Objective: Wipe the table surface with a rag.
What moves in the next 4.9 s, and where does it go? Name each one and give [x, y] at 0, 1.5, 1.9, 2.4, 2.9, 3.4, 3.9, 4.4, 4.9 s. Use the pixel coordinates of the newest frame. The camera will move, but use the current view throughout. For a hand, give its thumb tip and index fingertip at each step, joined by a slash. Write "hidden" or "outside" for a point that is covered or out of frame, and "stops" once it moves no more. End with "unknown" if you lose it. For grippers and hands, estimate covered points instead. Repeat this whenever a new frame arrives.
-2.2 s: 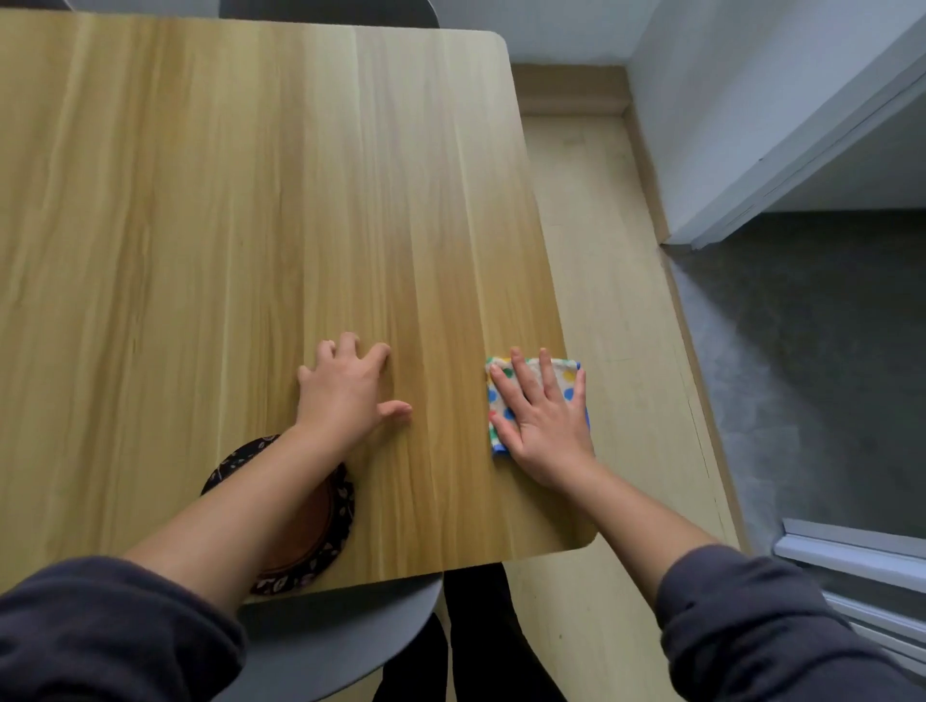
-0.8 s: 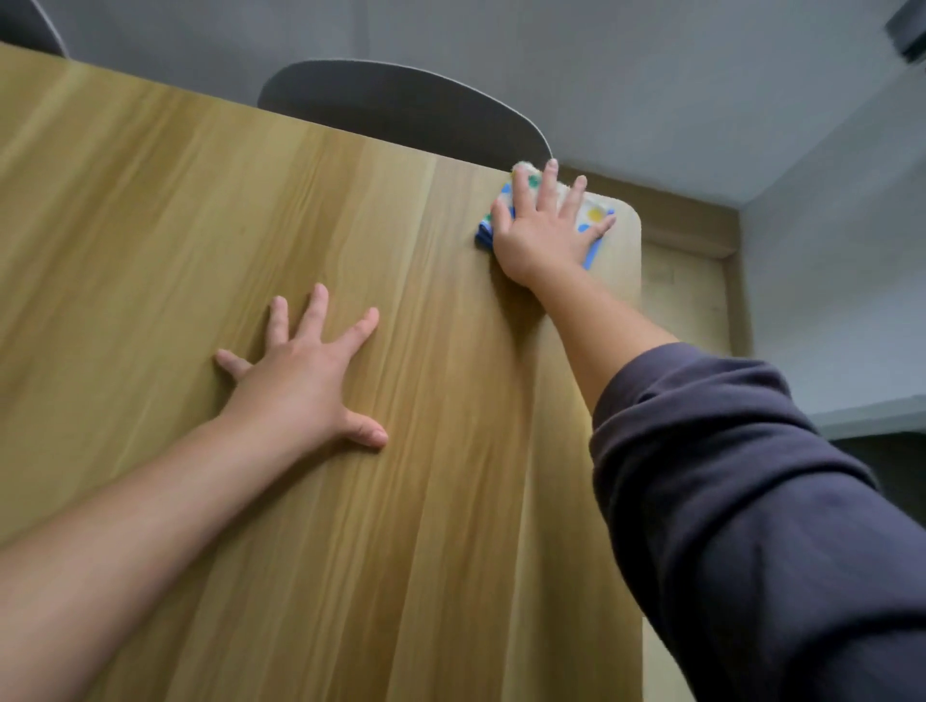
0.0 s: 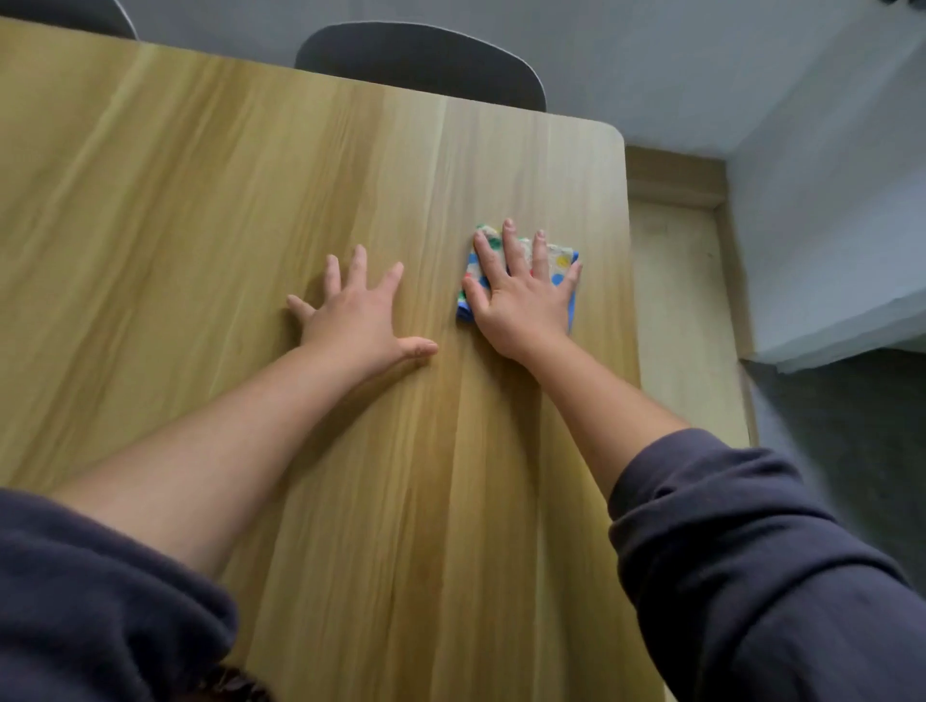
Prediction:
colorful polka-dot rag: [518, 281] outside outside [435, 654] [566, 395] [563, 393] [481, 290] [440, 498] outside
round terracotta coaster with dark patterned rim: [217, 689] outside [328, 532] [365, 400] [495, 240] [538, 193] stops
left hand: [440, 344]/[398, 257] outside/[270, 693] [271, 502]/[278, 508] [282, 431]/[288, 379] [443, 259]/[437, 217] [447, 217]/[445, 198] [343, 413]/[331, 297] [258, 619]/[294, 452] [224, 681]/[280, 503]
right hand: [471, 273]/[480, 232] outside outside [382, 698]/[357, 616] [516, 395]/[515, 342] [512, 393]/[509, 342] [431, 286]/[434, 245] [380, 493]/[393, 430] outside/[351, 697]

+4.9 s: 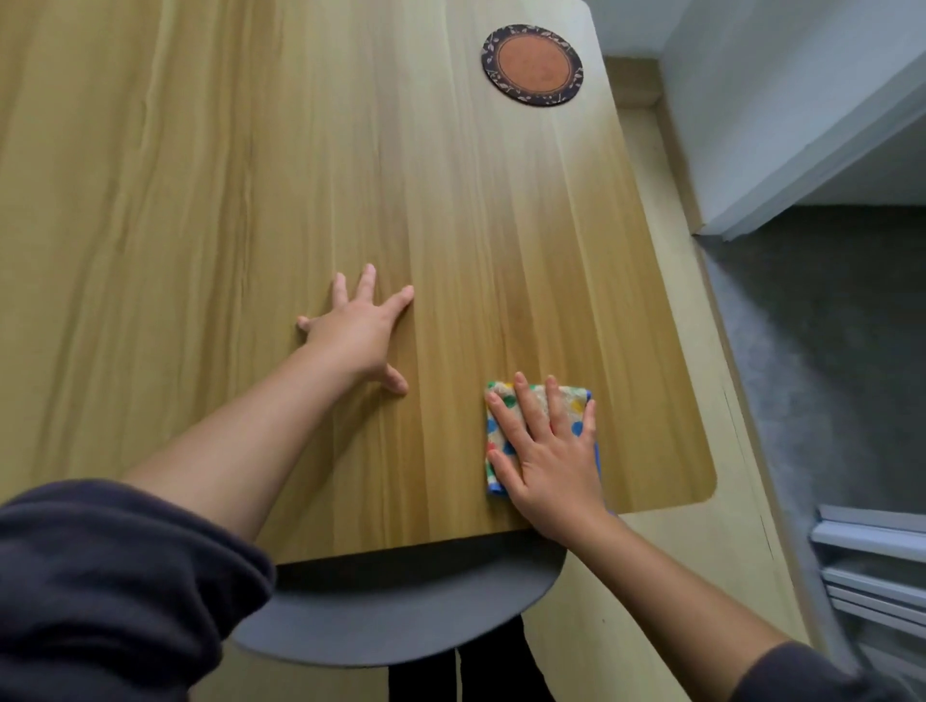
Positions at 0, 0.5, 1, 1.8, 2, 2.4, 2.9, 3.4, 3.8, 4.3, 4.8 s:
colorful polka-dot rag: [540, 439] [501, 423] [483, 242] [446, 36] [462, 14] [416, 10] [428, 13] [413, 48] [428, 103] [413, 102] [429, 222]
left hand: [407, 395]/[410, 287] [408, 391]/[409, 284] [395, 291]/[384, 210] [378, 179]/[357, 92] [379, 178]/[357, 90] [379, 179]/[359, 92] [379, 178]/[357, 90] [379, 176]/[358, 91] [377, 175]/[341, 85] [379, 174]/[339, 84] [335, 273]/[336, 170]
right hand: [493, 444]/[492, 390] [455, 439]/[450, 387] [442, 247]/[440, 206] [411, 31]/[409, 5] [431, 3]/outside outside outside [374, 45]/[371, 16] [391, 105]/[381, 72] [375, 105]/[365, 71] [402, 248]/[378, 212]

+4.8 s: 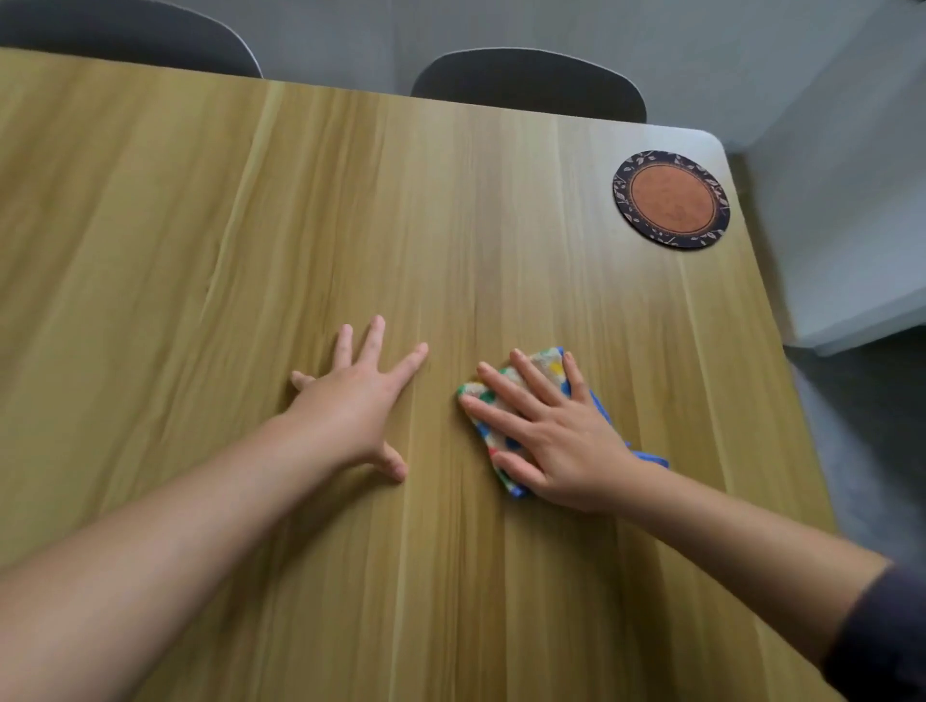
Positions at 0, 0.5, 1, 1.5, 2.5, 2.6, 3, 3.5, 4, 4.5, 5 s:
colorful polka-dot rag: [532, 418] [522, 310] [528, 635] [588, 394] outside outside outside [364, 658] [426, 318] [466, 177] [525, 140]
left hand: [409, 476]/[424, 339] [403, 482]/[425, 345] [407, 475]/[424, 353] [408, 472]/[422, 360] outside/[314, 646] outside/[313, 647] outside/[277, 632] [218, 621]/[236, 463] [327, 383]/[319, 272] [342, 352]/[335, 251] [341, 359]/[338, 254]
right hand: [495, 450]/[468, 395] [472, 314]/[471, 269] [474, 682]/[446, 599] [535, 383]/[547, 335] outside/[591, 664] outside/[601, 683] outside [295, 654]/[320, 564] [372, 317]/[385, 270] [426, 167]/[434, 138] [491, 119]/[516, 104]

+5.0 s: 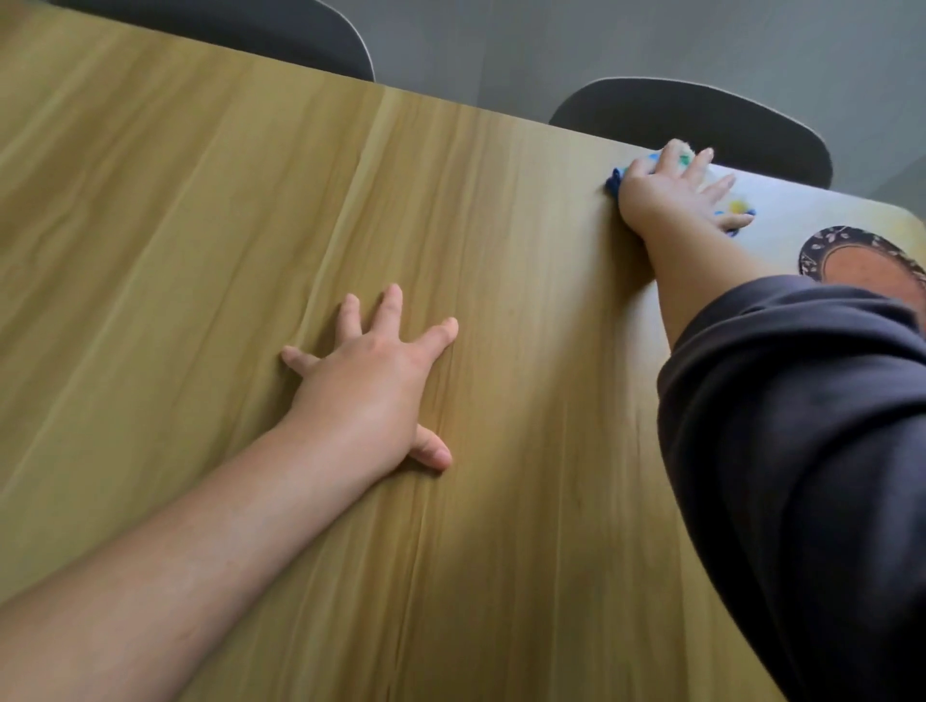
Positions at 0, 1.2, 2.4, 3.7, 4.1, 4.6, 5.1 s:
colorful polka-dot rag: [680, 194] [461, 487] [428, 241] [439, 219] [463, 148] [385, 311] [363, 532]
left hand: [450, 468]/[455, 320] [278, 498]/[292, 315] [264, 491]/[301, 322] [272, 482]/[297, 314] [272, 492]/[303, 316] [265, 485]/[289, 310] [266, 478]/[284, 309]
right hand: [647, 164]/[672, 149] [393, 532]/[368, 445] [363, 236]/[374, 188] [380, 206]/[395, 165] [410, 130]/[427, 101] [321, 312]/[323, 252] [289, 536]/[308, 440]

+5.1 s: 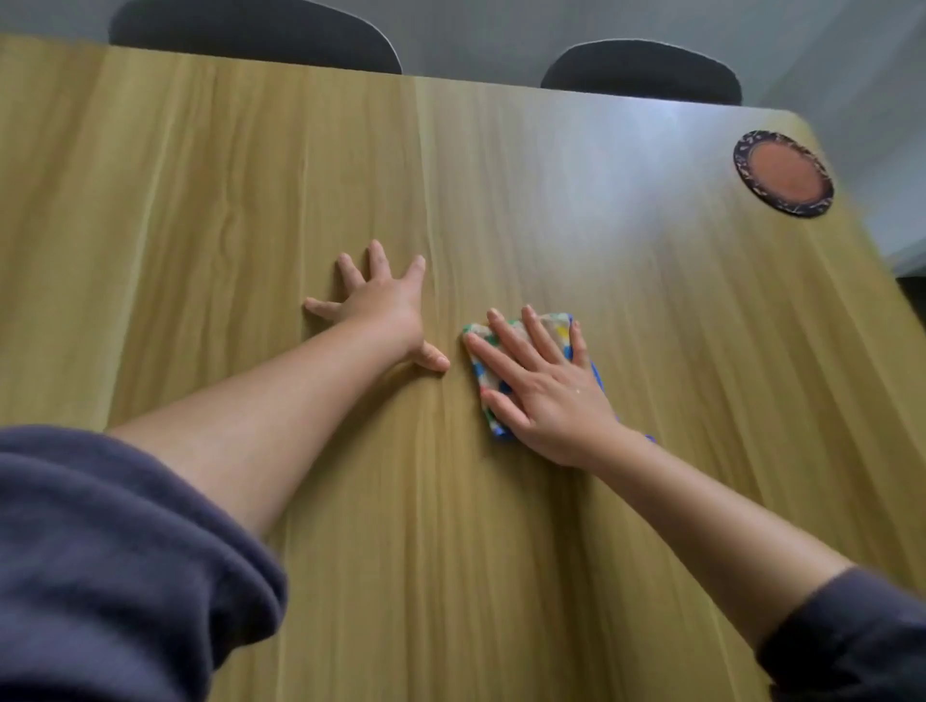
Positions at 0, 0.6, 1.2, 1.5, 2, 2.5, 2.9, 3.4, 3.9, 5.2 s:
colorful polka-dot rag: [531, 373] [518, 437] [565, 468] [565, 665] [692, 686] outside outside [396, 657] [412, 359] [399, 110]
left hand: [449, 364]/[418, 253] [446, 367]/[396, 267] outside/[402, 525] outside/[404, 536] outside/[400, 533] outside/[340, 567] [232, 694]/[198, 534] [234, 696]/[199, 543] [262, 475]/[226, 363] [286, 348]/[244, 233]
right hand: [486, 387]/[470, 333] [459, 445]/[456, 380] [510, 459]/[521, 398] [500, 688]/[490, 592] [638, 650]/[669, 584] outside/[569, 669] outside [321, 675]/[325, 581] [355, 367]/[355, 311] [358, 87]/[377, 64]

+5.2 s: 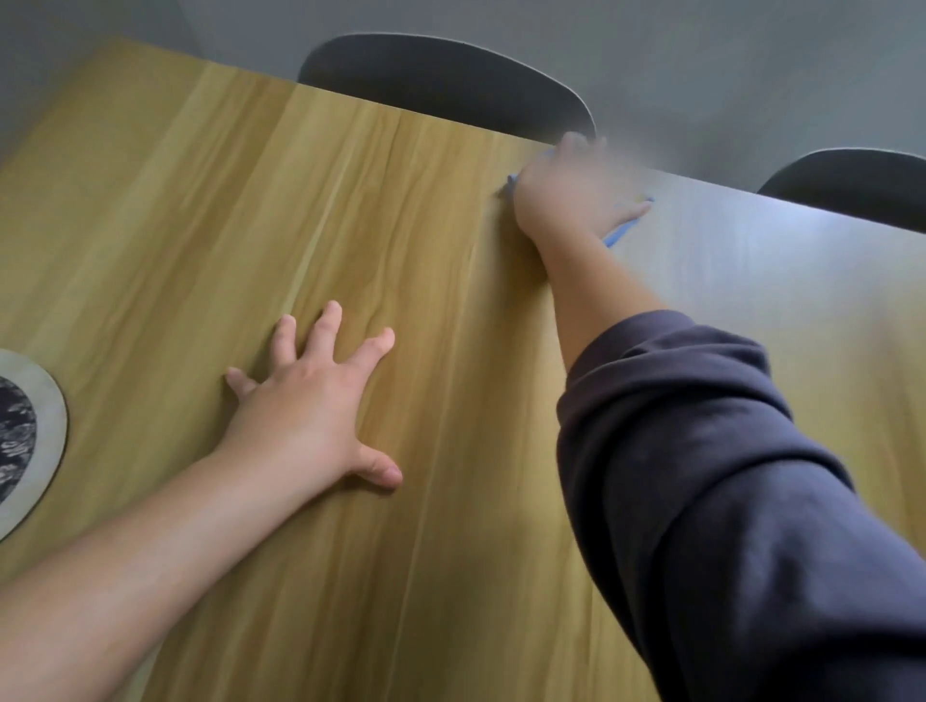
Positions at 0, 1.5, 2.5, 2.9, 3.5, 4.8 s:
colorful polka-dot rag: [582, 195] [456, 399] [454, 271] [384, 600] outside outside
left hand: [406, 481]/[389, 326] [374, 491]/[316, 346] [280, 566]/[296, 378] [274, 581]/[265, 404] outside/[168, 691] outside
right hand: [546, 166]/[570, 140] [394, 416]/[379, 348] [396, 267]/[405, 219] [303, 611]/[313, 511] outside outside

